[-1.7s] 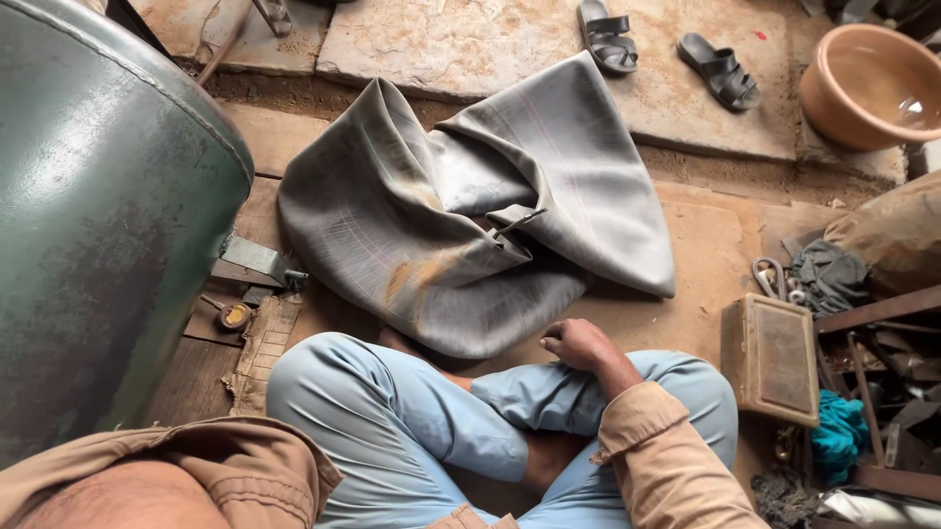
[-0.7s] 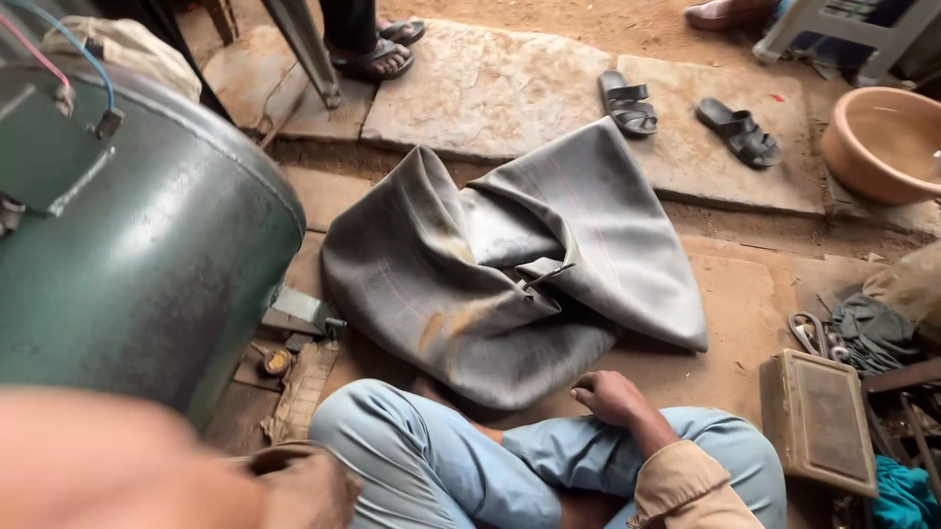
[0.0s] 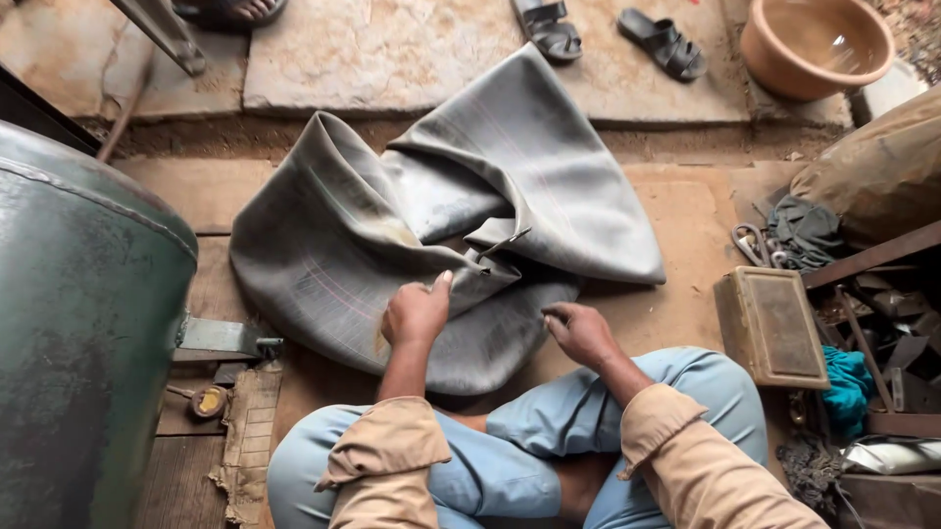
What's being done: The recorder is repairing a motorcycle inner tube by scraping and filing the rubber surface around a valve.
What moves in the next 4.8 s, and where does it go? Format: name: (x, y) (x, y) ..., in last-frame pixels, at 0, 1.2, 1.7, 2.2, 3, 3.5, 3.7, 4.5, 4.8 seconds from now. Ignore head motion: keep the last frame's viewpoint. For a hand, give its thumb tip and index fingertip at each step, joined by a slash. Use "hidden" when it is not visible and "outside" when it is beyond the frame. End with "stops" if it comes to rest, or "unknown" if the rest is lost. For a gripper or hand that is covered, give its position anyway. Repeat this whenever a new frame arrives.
grey rubber inner tube: (448, 235) (453, 220) (447, 225) (454, 256) (473, 229) (471, 232) (470, 230) (458, 228) (457, 229)
small metal valve tool: hidden (522, 318) (538, 307) (538, 313) (549, 332) (556, 337) (558, 336) (546, 334) (549, 335)
left hand: (449, 278)/(433, 295) (508, 288)/(505, 279) (507, 277)/(504, 273) (492, 302)/(491, 306) (492, 297)/(481, 275) (497, 296)/(491, 285) (495, 297)/(490, 292) (502, 300)/(502, 297) (500, 300)/(499, 298)
right hand: (547, 321)/(546, 310) (512, 322)/(530, 326) (546, 295)/(535, 314) (551, 320)/(549, 319) (559, 323)/(538, 347) (550, 344)/(557, 343) (559, 339)/(554, 358) (533, 342)/(528, 347) (535, 342)/(540, 348)

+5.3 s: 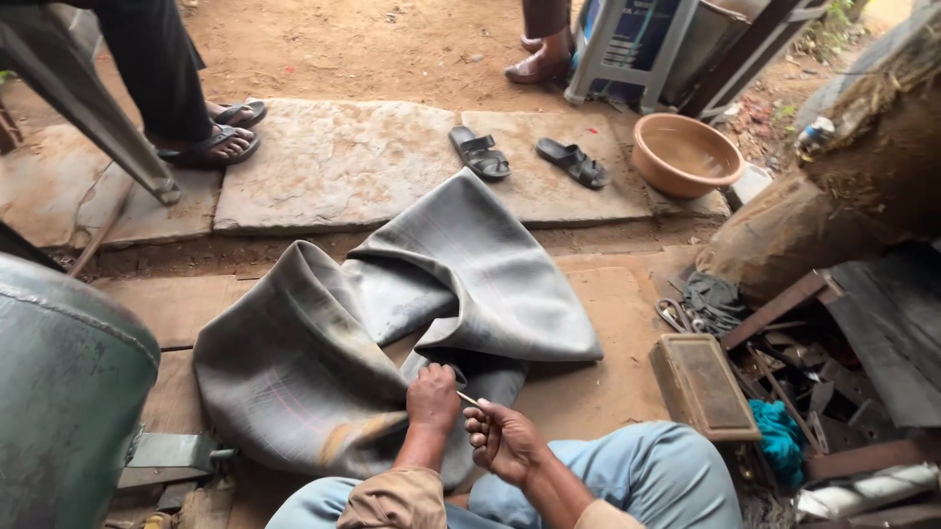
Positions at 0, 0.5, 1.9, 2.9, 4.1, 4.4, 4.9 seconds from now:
grey rubber inner tube: (400, 323) (407, 325) (403, 327) (412, 306) (406, 312) stops
small metal valve tool: (482, 408) (489, 401) (482, 409) (490, 386) stops
left hand: (447, 378)/(446, 378) (466, 401)/(467, 384) (468, 403)/(467, 392) (478, 384)/(475, 373) stops
right hand: (489, 396)/(473, 414) (487, 413)/(496, 411) (479, 414)/(488, 414) (490, 385)/(486, 395) (488, 393)/(495, 387) (500, 373)/(481, 408) (482, 385)/(487, 389)

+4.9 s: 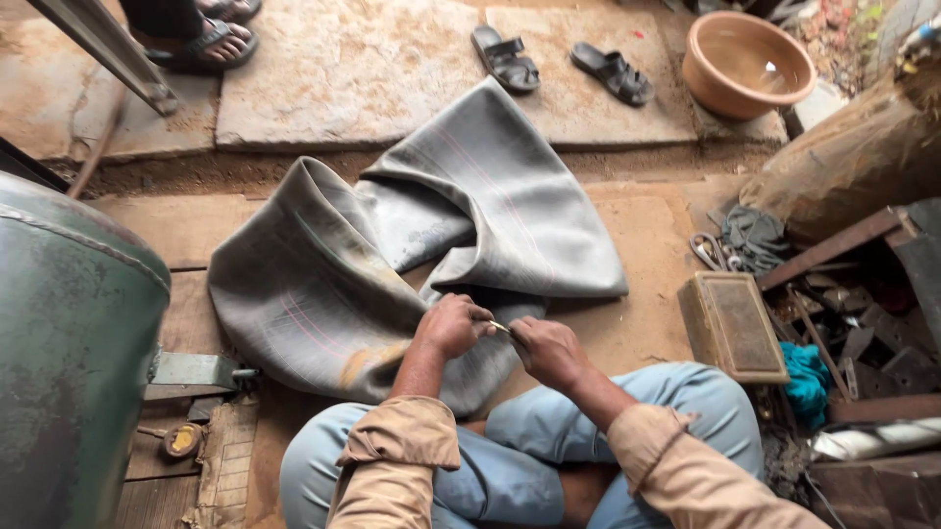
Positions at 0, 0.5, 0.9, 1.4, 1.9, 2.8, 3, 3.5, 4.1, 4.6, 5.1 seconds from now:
small metal valve tool: (510, 332) (507, 332) (509, 334) (515, 335) (510, 329) (506, 354) (504, 352) (509, 342) stops
left hand: (494, 328)/(490, 318) (490, 329)/(486, 321) (493, 334)/(490, 323) (500, 332)/(495, 321) (498, 331)/(495, 321) (497, 353)/(494, 341) (496, 353)/(494, 345) (494, 340)/(490, 329) (493, 341)/(491, 330) (497, 337)/(492, 327) (501, 340)/(498, 329)
right hand: (504, 332)/(510, 336) (512, 319)/(498, 346) (507, 343)/(514, 338) (527, 320)/(506, 355) (508, 327)/(515, 342) (498, 353)/(514, 363) (497, 359)/(519, 360) (520, 325)/(501, 361) (499, 342)/(506, 344) (533, 317)/(517, 349) (511, 341)/(516, 347)

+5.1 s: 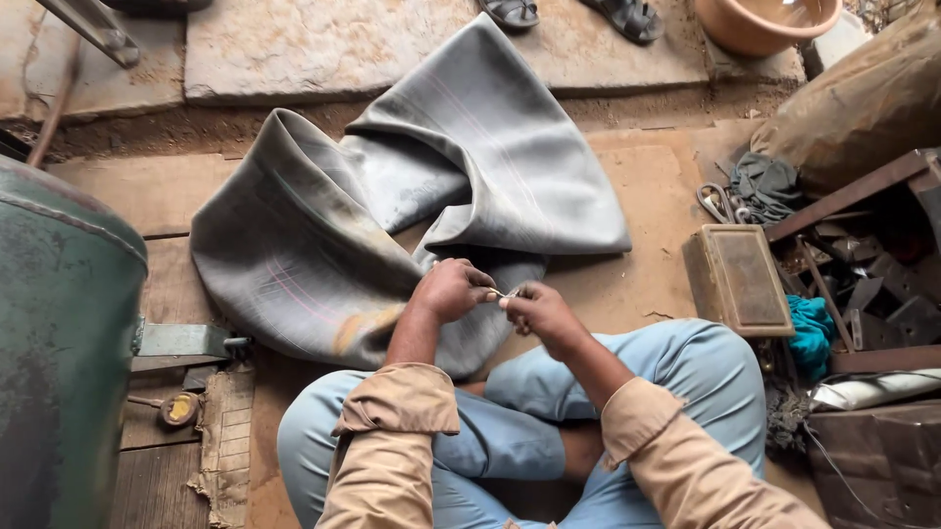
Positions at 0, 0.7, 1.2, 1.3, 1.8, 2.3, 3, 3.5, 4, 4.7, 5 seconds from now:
small metal valve tool: (509, 297) (509, 294) (511, 299) (519, 302) (506, 299) (506, 298) (513, 299) (510, 297) (529, 266) (503, 305) (522, 297)
left hand: (496, 300)/(492, 289) (497, 295)/(494, 285) (497, 298)/(492, 290) (496, 296)/(492, 288) (494, 301)/(489, 291) (492, 296)/(489, 287) (494, 296)/(489, 288) (494, 293)/(489, 285) (480, 294)/(479, 282) (475, 295)/(465, 281) (460, 239)/(439, 258)
right hand: (506, 300)/(511, 307) (515, 286)/(505, 307) (508, 296)/(517, 300) (520, 287)/(514, 320) (500, 302)/(509, 303) (509, 286)/(494, 308) (524, 285)/(508, 315) (517, 301)/(510, 290) (541, 273)/(536, 265) (522, 292)/(521, 287) (527, 296)/(524, 298)

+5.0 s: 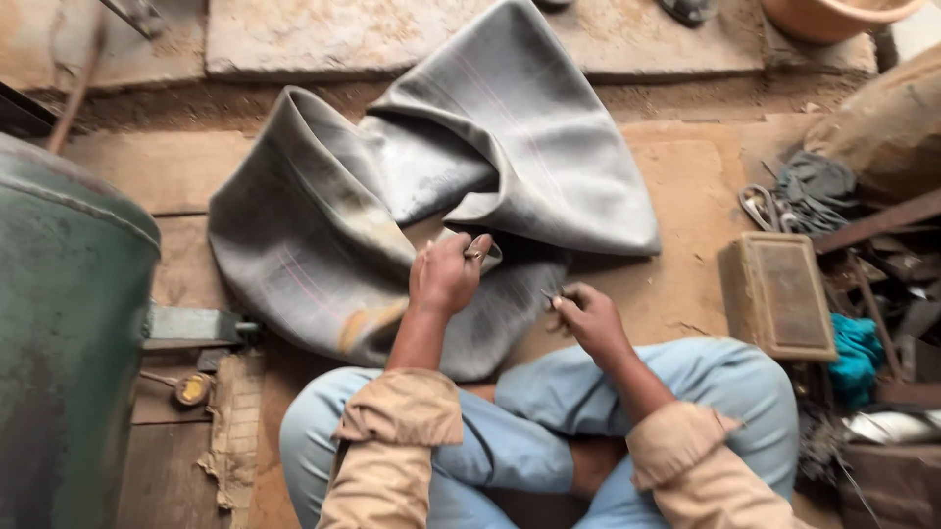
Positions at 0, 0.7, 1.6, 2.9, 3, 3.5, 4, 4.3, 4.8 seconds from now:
grey rubber inner tube: (434, 198) (446, 190) (435, 203) (415, 216) (415, 215) (416, 217) (418, 218) (420, 208) (426, 209)
small metal valve tool: (551, 300) (540, 294) (542, 301) (488, 265) (489, 265) (492, 268) (494, 280) (510, 282) (519, 294)
left hand: (489, 238)/(466, 256) (469, 232)/(478, 249) (501, 291)/(503, 274) (483, 245)/(491, 259) (487, 245)/(491, 260) (496, 262)/(488, 266) (490, 269)/(497, 275) (503, 279)/(507, 275) (511, 298)/(509, 291)
right hand: (557, 299)/(554, 300) (545, 290)/(537, 285) (548, 302)/(542, 293) (505, 260)/(493, 251) (504, 261)/(494, 252) (492, 279)/(496, 259) (493, 289)/(501, 279) (504, 289)/(517, 283) (509, 298)/(516, 306)

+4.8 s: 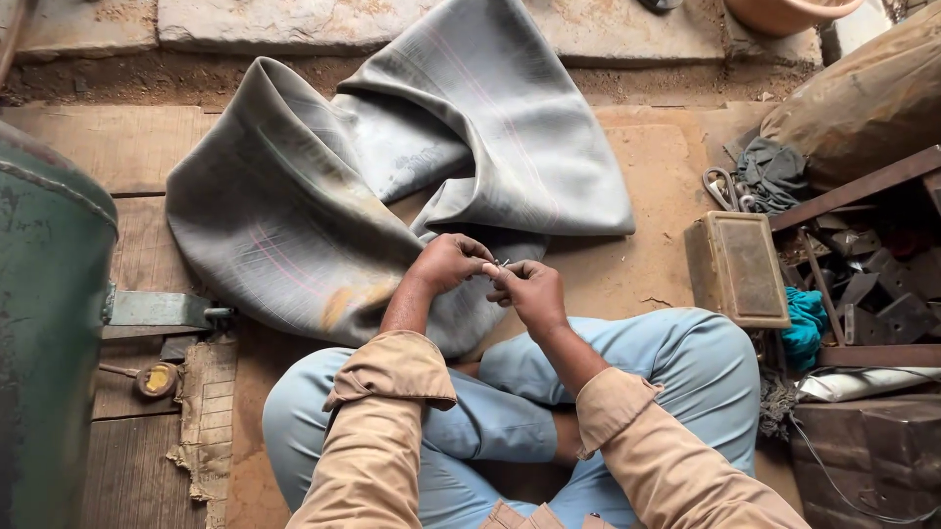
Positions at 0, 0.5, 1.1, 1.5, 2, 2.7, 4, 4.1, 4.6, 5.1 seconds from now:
small metal valve tool: (500, 266) (493, 244) (478, 252) (478, 253) (481, 246) (474, 245) (483, 257) stops
left hand: (492, 270)/(490, 263) (485, 253)/(490, 244) (468, 256)/(472, 246) (470, 261)/(471, 248) (470, 252)/(471, 243) (467, 255)/(469, 245) (443, 234)/(435, 235) stops
right hand: (491, 269)/(497, 278) (509, 257)/(509, 256) (475, 263)/(483, 240) (468, 261)/(484, 259) (474, 261)/(495, 248) (470, 242)/(487, 264) (468, 281)/(490, 257) (466, 270)/(493, 263) (480, 250)/(488, 277) (474, 281)/(486, 242)

